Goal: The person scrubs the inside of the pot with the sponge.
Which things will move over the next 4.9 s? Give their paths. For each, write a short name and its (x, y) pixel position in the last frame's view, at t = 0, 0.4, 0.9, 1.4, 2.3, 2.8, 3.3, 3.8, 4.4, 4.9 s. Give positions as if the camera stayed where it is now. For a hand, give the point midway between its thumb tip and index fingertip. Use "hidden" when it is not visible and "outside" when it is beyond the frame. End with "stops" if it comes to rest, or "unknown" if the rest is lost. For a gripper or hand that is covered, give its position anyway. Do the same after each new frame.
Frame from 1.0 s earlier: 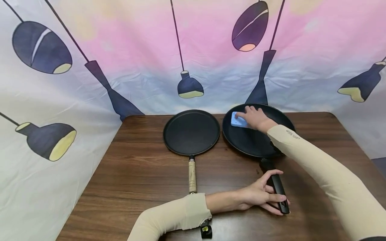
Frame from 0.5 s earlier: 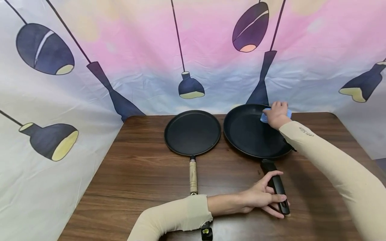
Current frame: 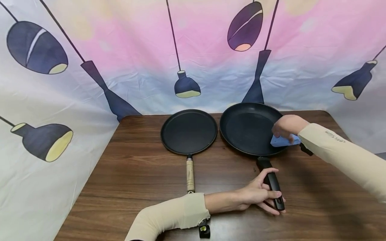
light blue sponge: (285, 139) (275, 147) (246, 146) (234, 130) (262, 121) (260, 141) (254, 148) (238, 139) (237, 119) (266, 116)
right hand: (283, 141) (268, 149) (239, 145) (228, 129) (257, 121) (253, 144) (247, 149) (231, 141) (233, 121) (260, 111)

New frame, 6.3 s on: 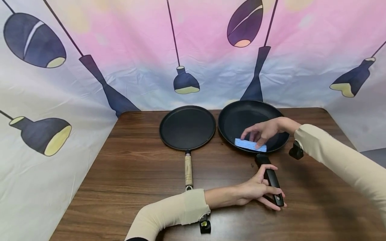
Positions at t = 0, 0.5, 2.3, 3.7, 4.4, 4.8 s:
light blue sponge: (251, 145) (231, 129) hidden (236, 138) (236, 120) (241, 113)
right hand: (243, 143) (225, 129) unknown

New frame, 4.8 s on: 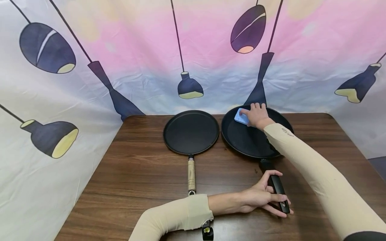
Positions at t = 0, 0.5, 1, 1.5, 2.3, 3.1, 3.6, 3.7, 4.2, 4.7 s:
light blue sponge: (245, 117) (269, 116) (285, 131) (285, 144) (244, 145) (251, 116) (264, 124) (267, 127) (263, 145) (243, 144)
right hand: (239, 119) (264, 116) (281, 128) (278, 147) (236, 144) (244, 113) (257, 125) (259, 128) (254, 147) (236, 146)

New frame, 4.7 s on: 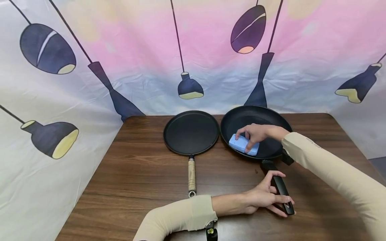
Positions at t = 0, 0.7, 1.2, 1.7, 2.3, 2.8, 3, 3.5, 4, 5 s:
light blue sponge: (244, 145) (244, 119) (273, 116) (275, 130) (280, 150) (253, 150) (247, 148) (236, 139) (245, 134) (266, 130)
left hand: (283, 188) (282, 189) (281, 189) (280, 188) (281, 188) (281, 188) (281, 187) (281, 186) (278, 183) (232, 170)
right hand: (236, 146) (239, 119) (263, 114) unknown

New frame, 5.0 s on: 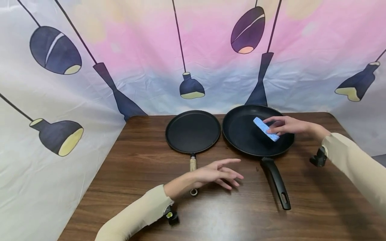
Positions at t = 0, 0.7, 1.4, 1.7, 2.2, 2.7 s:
light blue sponge: (266, 129) (281, 120) (303, 119) (307, 125) (311, 135) (311, 138)
left hand: (233, 167) (200, 155) (173, 139) (167, 134) (161, 130) (158, 127)
right hand: (263, 127) (277, 117) (298, 116) (303, 121) (307, 131) (305, 136)

